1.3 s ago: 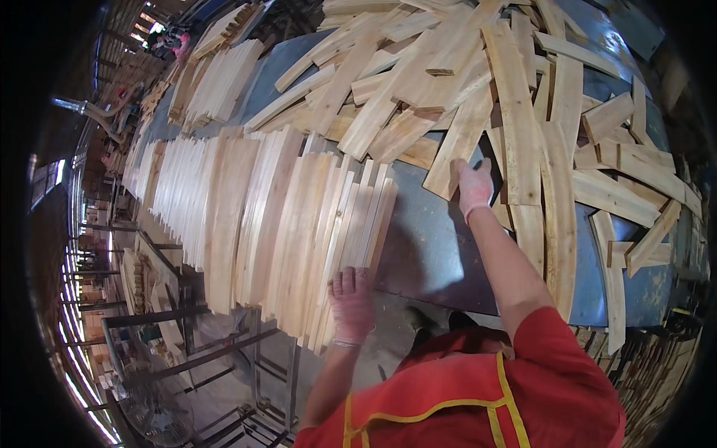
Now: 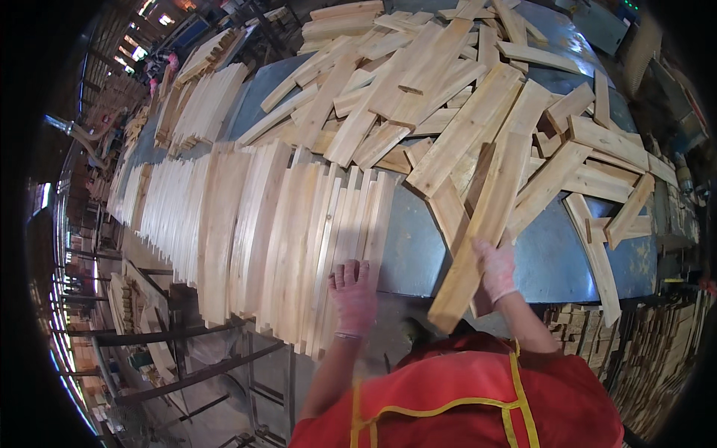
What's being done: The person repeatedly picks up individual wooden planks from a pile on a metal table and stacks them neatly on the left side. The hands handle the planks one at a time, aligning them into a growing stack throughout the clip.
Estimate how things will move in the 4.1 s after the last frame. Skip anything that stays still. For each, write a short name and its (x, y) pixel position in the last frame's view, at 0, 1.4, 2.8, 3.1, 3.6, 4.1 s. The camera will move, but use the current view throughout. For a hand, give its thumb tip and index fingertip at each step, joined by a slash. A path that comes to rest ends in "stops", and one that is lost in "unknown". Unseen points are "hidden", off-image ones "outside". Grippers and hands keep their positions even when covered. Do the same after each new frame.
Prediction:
light wooden plank: hidden hidden (560, 246) (527, 206) (438, 254) (413, 240)
light wooden plank: hidden hidden (542, 191) (542, 191) (542, 191) (535, 230)
left hand: (369, 285)/(364, 262) (382, 295)/(379, 272) (397, 294)/(377, 261) (395, 291)/(384, 268) (414, 293)/(394, 261) (404, 297)/(396, 268)
right hand: (472, 240)/(488, 223) (436, 169)/(441, 162) (464, 257)/(470, 226) (542, 255)/(557, 215) (437, 229)/(454, 208) (524, 240)/(541, 199)

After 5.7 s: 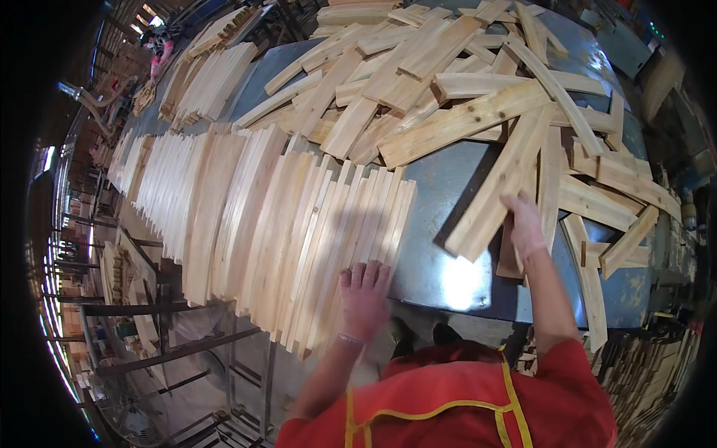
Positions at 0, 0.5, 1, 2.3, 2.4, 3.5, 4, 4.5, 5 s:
light wooden plank: (500, 185) (403, 257) (395, 256) hidden hidden hidden hidden hidden hidden
yellowish plank with dark knots: (462, 123) (462, 123) (462, 123) (462, 123) (462, 123) (462, 123) (462, 123) (439, 119) (474, 265)
short wooden plank: hidden (602, 212) (573, 208) (577, 117) (577, 117) (577, 117) hidden hidden hidden
wide tan wooden plank: (515, 213) (515, 213) (515, 213) (515, 213) (515, 213) (527, 228) (421, 252) (428, 232) hidden
long narrow wooden plank: hidden hidden hidden (567, 226) (565, 232) (581, 222) stops
left hand: (386, 295)/(386, 268) (398, 304)/(386, 269) (393, 308)/(386, 273) (387, 305)/(385, 283) (387, 301)/(387, 281) (395, 306)/(395, 279) (417, 301)/(407, 271) (412, 290)/(413, 276) (416, 296)/(415, 273)
right hand: (504, 196)/(501, 191) (414, 292)/(418, 271) (527, 266)/(555, 252) (552, 226)/(576, 207) (549, 232)/(573, 213) (504, 273)/(526, 239) (432, 286)/(425, 271) (457, 115)/(454, 117) (474, 258)/(471, 246)

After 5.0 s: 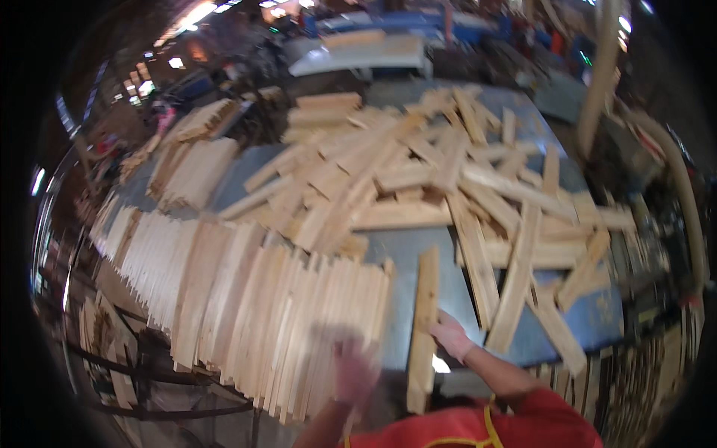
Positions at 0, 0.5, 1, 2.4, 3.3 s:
yellowish plank with dark knots: (423, 330) (376, 340) hidden hidden hidden
long grainy wooden plank: (474, 258) (474, 258) (474, 258) (423, 318) hidden
long narrow wooden plank: (516, 278) (516, 275) (389, 331) hidden hidden
left hand: (379, 365)/(374, 346) (377, 364)/(372, 342) (381, 367)/(371, 344) (405, 365)/(385, 341) (425, 365)/(418, 344)
right hand: (424, 325)/(421, 317) (507, 290)/(527, 275) (397, 367)/(395, 347) (405, 400)/(404, 394) (468, 303)/(476, 290)

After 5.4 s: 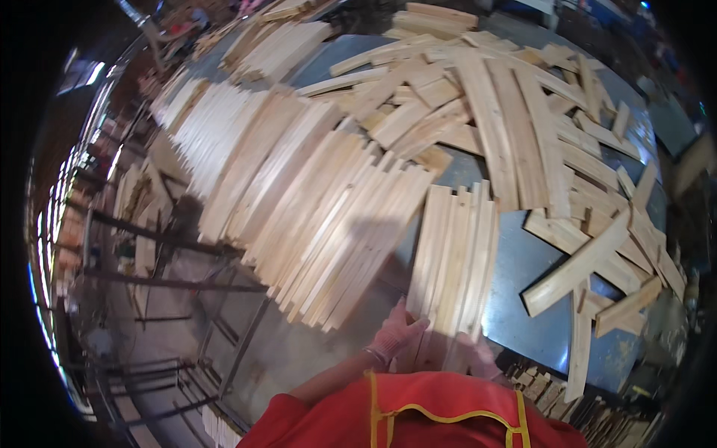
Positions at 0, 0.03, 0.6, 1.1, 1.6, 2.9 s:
bundle of wooden planks: (450, 274) (451, 270) (422, 253) (403, 235) (410, 245) (570, 184)
thin wooden plank: hidden hidden (490, 295) (545, 426) hidden hidden
left hand: (423, 318)/(400, 299) (423, 316)/(402, 297) (390, 272)/(377, 255) (370, 263)/(367, 252) (385, 271)/(390, 278) (472, 252)/(448, 169)
right hand: (465, 340)/(473, 327) (461, 337)/(471, 323) (452, 352)/(481, 333) (527, 418)/(532, 419) (551, 389)/(545, 383) (554, 247)/(579, 217)

